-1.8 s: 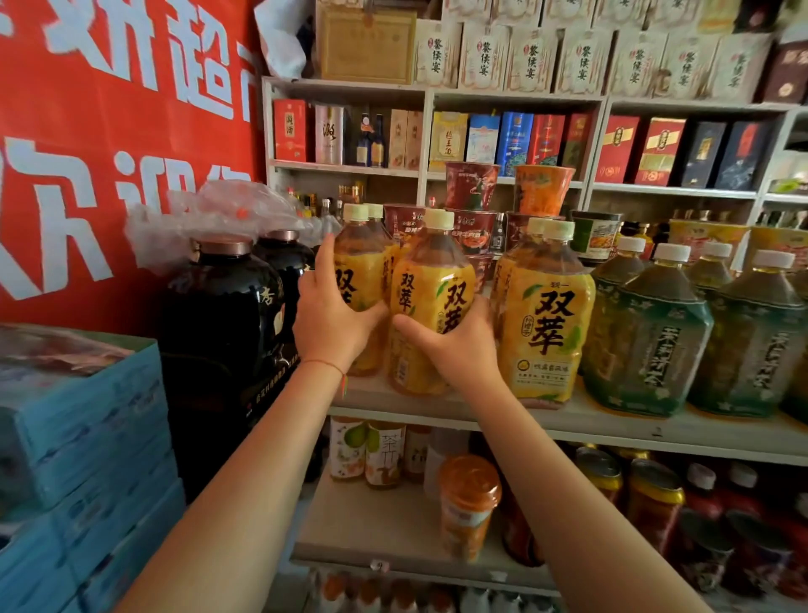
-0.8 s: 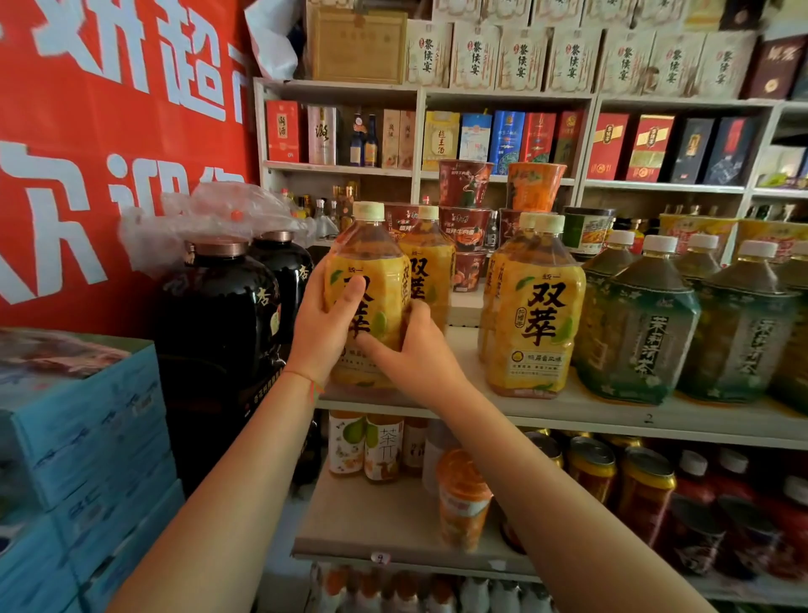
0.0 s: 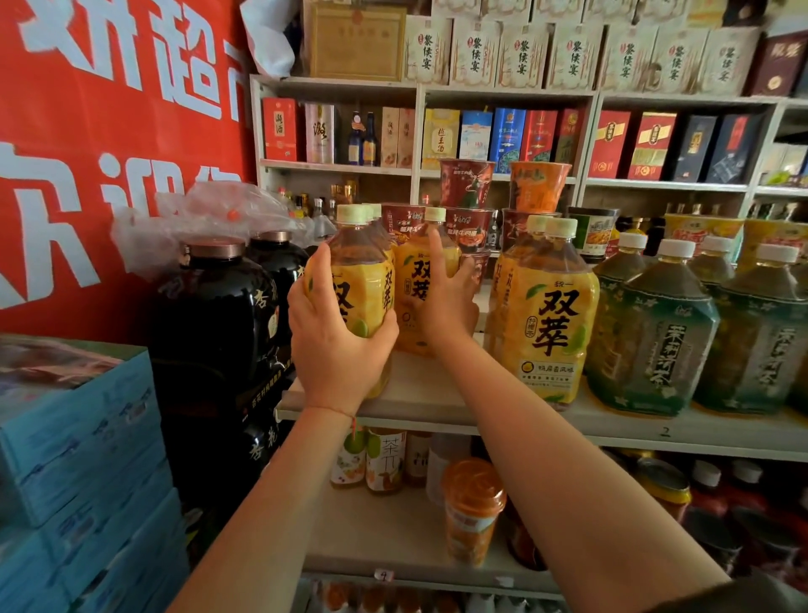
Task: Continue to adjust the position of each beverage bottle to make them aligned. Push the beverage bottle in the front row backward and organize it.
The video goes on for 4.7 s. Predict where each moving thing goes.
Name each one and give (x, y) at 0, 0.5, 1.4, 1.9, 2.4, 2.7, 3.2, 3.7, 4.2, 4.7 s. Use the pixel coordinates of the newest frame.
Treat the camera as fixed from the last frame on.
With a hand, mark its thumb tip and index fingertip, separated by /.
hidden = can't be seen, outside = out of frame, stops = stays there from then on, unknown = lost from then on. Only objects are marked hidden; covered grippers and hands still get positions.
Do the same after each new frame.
yellow-label tea bottle: (377, 243) (377, 243) (377, 243) (377, 243) (377, 243) (360, 289) (278, 294) (263, 297) (273, 296) (317, 296)
yellow-label tea bottle: (379, 256) (379, 256) (379, 256) (379, 256) (379, 256) (379, 256) (379, 256) (368, 275) (360, 282) (367, 280)
yellow-label tea bottle: (352, 303) (353, 300) (390, 310) (448, 309) (454, 313) stops
yellow-label tea bottle: (427, 281) (432, 281) (448, 293) (446, 271) stops
left hand: (390, 311)/(322, 248) (389, 311)/(320, 251) (404, 307)/(358, 283) (438, 301)/(446, 300) (354, 311)/(327, 301) (342, 286)/(332, 286) (305, 290)/(251, 281) (290, 293)/(245, 291) (305, 301)/(251, 280) (355, 297)/(284, 273)
right hand: (410, 298)/(435, 231) (402, 284)/(458, 228) (447, 295)/(485, 271) (463, 320)/(481, 305) (413, 355)/(397, 314) (345, 316)/(391, 291) (358, 290)/(367, 271) (329, 272)/(391, 265) (320, 269)/(396, 271) (386, 276)/(370, 289)

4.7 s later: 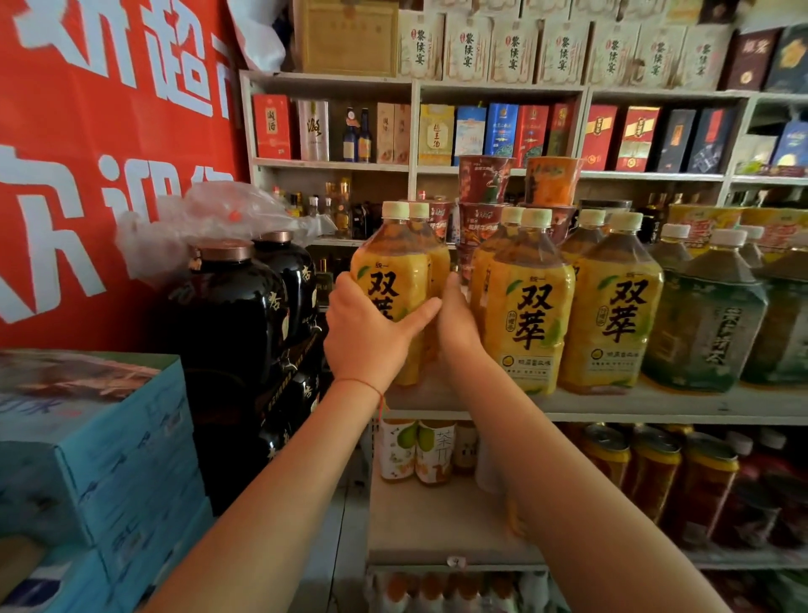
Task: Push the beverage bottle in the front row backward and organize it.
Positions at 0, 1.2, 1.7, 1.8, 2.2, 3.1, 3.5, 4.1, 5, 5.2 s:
yellow-label tea bottle: (391, 296) (414, 301) stops
yellow-label tea bottle: (429, 278) hidden hidden (442, 263) (442, 263) (442, 263) (443, 265) (442, 257) (441, 245) (441, 245)
yellow-label tea bottle: (526, 306) (526, 306) (526, 306) (526, 306) (522, 307) (516, 308) (517, 309) (493, 305) (499, 307) (499, 307)
yellow-label tea bottle: (492, 272) (492, 272) (492, 272) (492, 272) hidden hidden (479, 246) (462, 248) (519, 249) (519, 249)
left hand: (436, 296)/(354, 274) (377, 278)/(425, 297) (362, 286)/(378, 277) (415, 285)/(427, 264) (486, 267)/(521, 280) (513, 284)/(510, 266) (374, 273)/(424, 293) (374, 279)/(405, 296) (567, 269)/(612, 288) (561, 270)/(594, 289)
right hand: (453, 274)/(429, 287) (454, 280)/(419, 291) (470, 289)/(445, 281) (498, 291)/(493, 260) (579, 277)/(532, 284) (579, 269)/(524, 291) (557, 278)/(524, 293) (536, 299)/(503, 308) (640, 282)/(587, 301) (640, 286)/(587, 304)

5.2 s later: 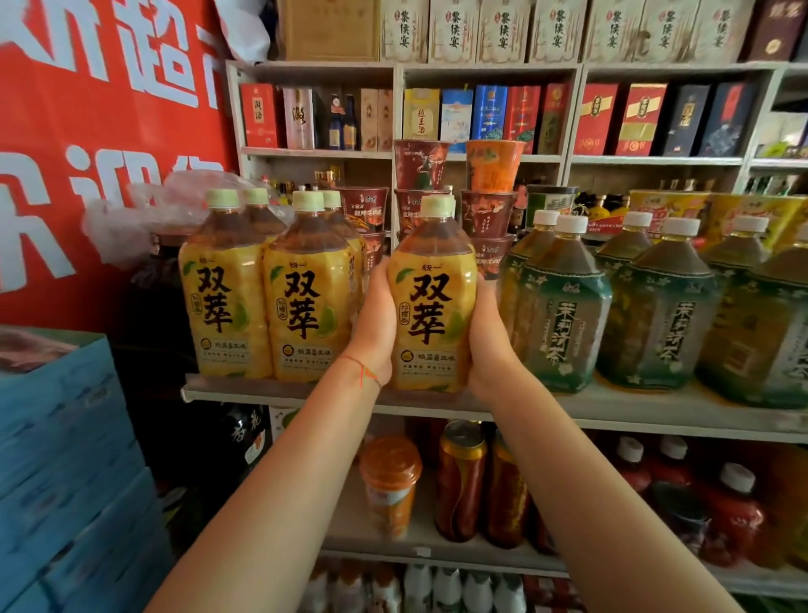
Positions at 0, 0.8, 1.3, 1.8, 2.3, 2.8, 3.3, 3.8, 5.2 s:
yellow-label tea bottle: (432, 297) (390, 297) (382, 294) stops
dark green jasmine tea bottle: (557, 308) (557, 308) (549, 310) (538, 314) (510, 315) (481, 312) (473, 312) stops
dark green jasmine tea bottle: (524, 259) (524, 259) (539, 257) (554, 256) (526, 253) (495, 251) (504, 254) stops
dark green jasmine tea bottle: (658, 308) (658, 308) (658, 308) (658, 308) (658, 308) (658, 308) (647, 314) (617, 310) (567, 317)
dark green jasmine tea bottle: (622, 253) (622, 253) (622, 253) (622, 253) (622, 253) (622, 253) (619, 264) (636, 249) (581, 253)
left hand: (385, 258)/(433, 279) (369, 280)/(333, 239) (521, 271)/(545, 288) (502, 268)/(530, 288) (534, 276)/(511, 225) (511, 287)/(487, 253) (633, 275)/(617, 265) (624, 256)/(633, 275) (609, 288)/(586, 252)
right hand: (479, 276)/(428, 294) (434, 276)/(392, 282) (599, 275)/(561, 298) (585, 276)/(529, 301) (543, 283)/(493, 296) (515, 281)/(473, 290) (713, 255)/(671, 256) (677, 278)/(615, 305) (627, 267)/(593, 267)

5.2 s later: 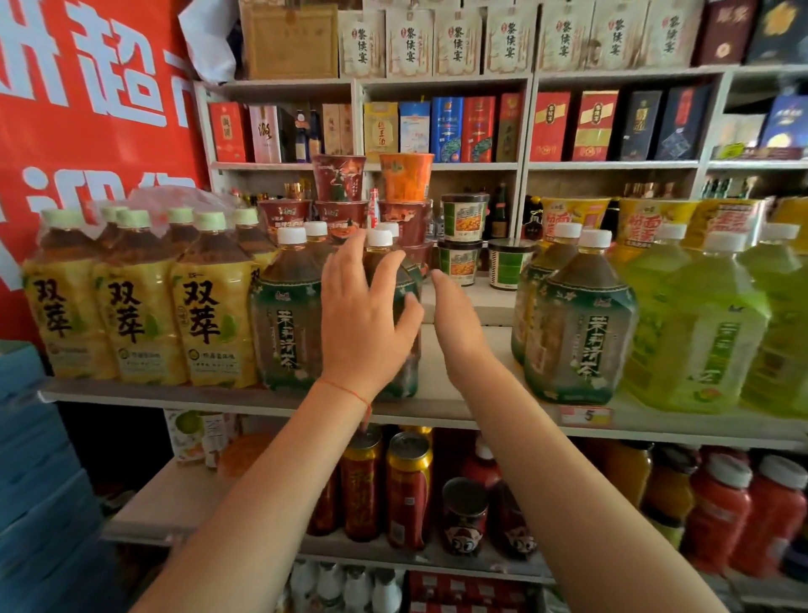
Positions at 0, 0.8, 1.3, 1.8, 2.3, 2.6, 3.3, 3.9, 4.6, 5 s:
dark green jasmine tea bottle: (399, 257) (422, 262) stops
dark green jasmine tea bottle: (581, 320) (578, 320) (507, 323) (479, 317) (469, 319) stops
dark green jasmine tea bottle: (543, 278) (530, 266) (522, 258) (511, 260) (500, 262) stops
lime green tea bottle: (701, 326) (701, 326) (701, 326) (701, 326) (701, 326) (684, 326) (612, 328) (554, 323) stops
lime green tea bottle: (651, 276) (651, 276) (651, 276) (651, 276) (651, 276) (643, 272) (623, 265) (560, 267) (552, 287) (552, 287)
lime green tea bottle: (771, 265) (771, 265) (771, 265) (771, 265) (771, 265) (771, 265) (771, 265) (771, 265) (807, 265) outside
left hand: (404, 288)/(394, 256) (563, 274)/(566, 294) (510, 271)/(488, 265) (494, 320)/(472, 268) (614, 285)/(601, 270) (702, 287)/(684, 268) (622, 272)/(618, 265) (564, 276)/(523, 263) outside/(801, 279) (792, 276)/outside
right hand: (434, 270)/(414, 269) (613, 282)/(572, 305) (544, 284)/(495, 304) (512, 288)/(470, 300) (643, 278)/(619, 246) (757, 275)/(720, 263) (672, 275)/(608, 291) (589, 288)/(554, 305) outside outside

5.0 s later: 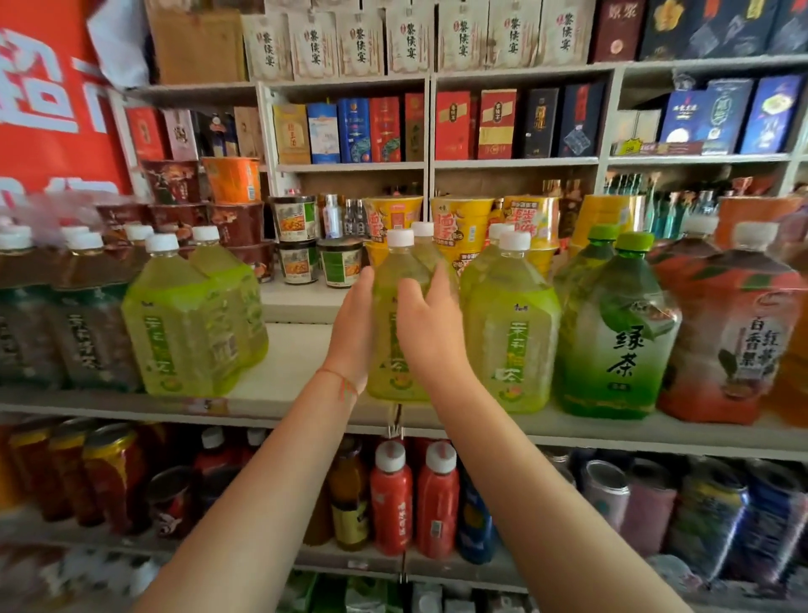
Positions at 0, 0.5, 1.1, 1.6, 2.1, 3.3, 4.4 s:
lime green tea bottle: (401, 319) (396, 314) (328, 321) (306, 319) (245, 317) stops
lime green tea bottle: (432, 258) (415, 256) (348, 265) (308, 259) (233, 252) (295, 257) (295, 257)
lime green tea bottle: (511, 325) (511, 325) (511, 325) (511, 325) (511, 325) (483, 323) (333, 318)
lime green tea bottle: (482, 272) (482, 272) (482, 272) (482, 272) (482, 272) (502, 264) hidden
left hand: (378, 269)/(413, 282) (363, 263)/(399, 277) (285, 263)/(326, 284) (322, 276)/(317, 246) (269, 275)/(272, 251) (464, 259)/(473, 274) (340, 284)/(336, 256)
right hand: (405, 274)/(433, 254) (434, 270)/(430, 281) (362, 283)/(356, 298) (339, 271)/(324, 283) (297, 266)/(273, 271) (519, 277)/(481, 294) (381, 281)/(359, 286)

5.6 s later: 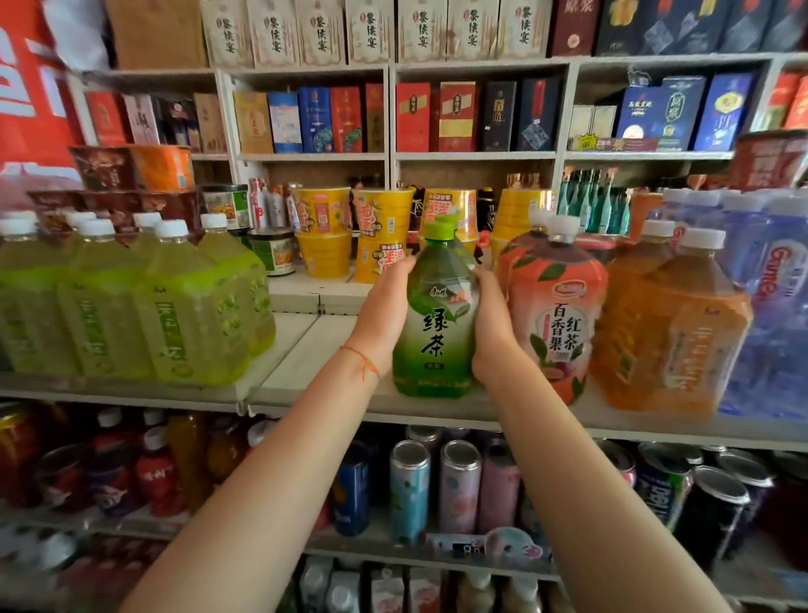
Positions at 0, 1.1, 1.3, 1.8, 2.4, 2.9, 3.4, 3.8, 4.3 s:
green-capped green tea bottle: (437, 312) (270, 303) (256, 308) stops
green-capped green tea bottle: (460, 250) hidden hidden (288, 241) stops
pink passion fruit tea bottle: (555, 312) (555, 312) (555, 312) (540, 310) (512, 311) (378, 308) (337, 305) (341, 311) (341, 311)
pink passion fruit tea bottle: (521, 259) (521, 259) (521, 259) hidden hidden (404, 261) (371, 279) stops
orange tea bottle: (678, 326) (678, 326) (678, 326) (678, 326) (678, 326) (678, 326) (678, 326) (642, 324) (622, 323)
orange tea bottle: (631, 281) (631, 281) (631, 281) (631, 281) (631, 281) (631, 281) (631, 281) (630, 282) (659, 246)
left hand: (412, 254)/(437, 271) (266, 260)/(263, 216) (313, 257)/(324, 236) (529, 264)/(531, 253) (511, 258)/(511, 268) (375, 256)/(350, 229) (371, 268)/(359, 234) (647, 262)/(622, 253) (652, 262)/(673, 277)
right hand: (471, 269)/(439, 281) (314, 274)/(284, 283) (359, 253)/(375, 229) (592, 250)/(566, 242) (562, 273)/(509, 287) (410, 264)/(395, 273) (401, 269)/(381, 267) (680, 250)/(697, 211) (663, 255)/(645, 257)

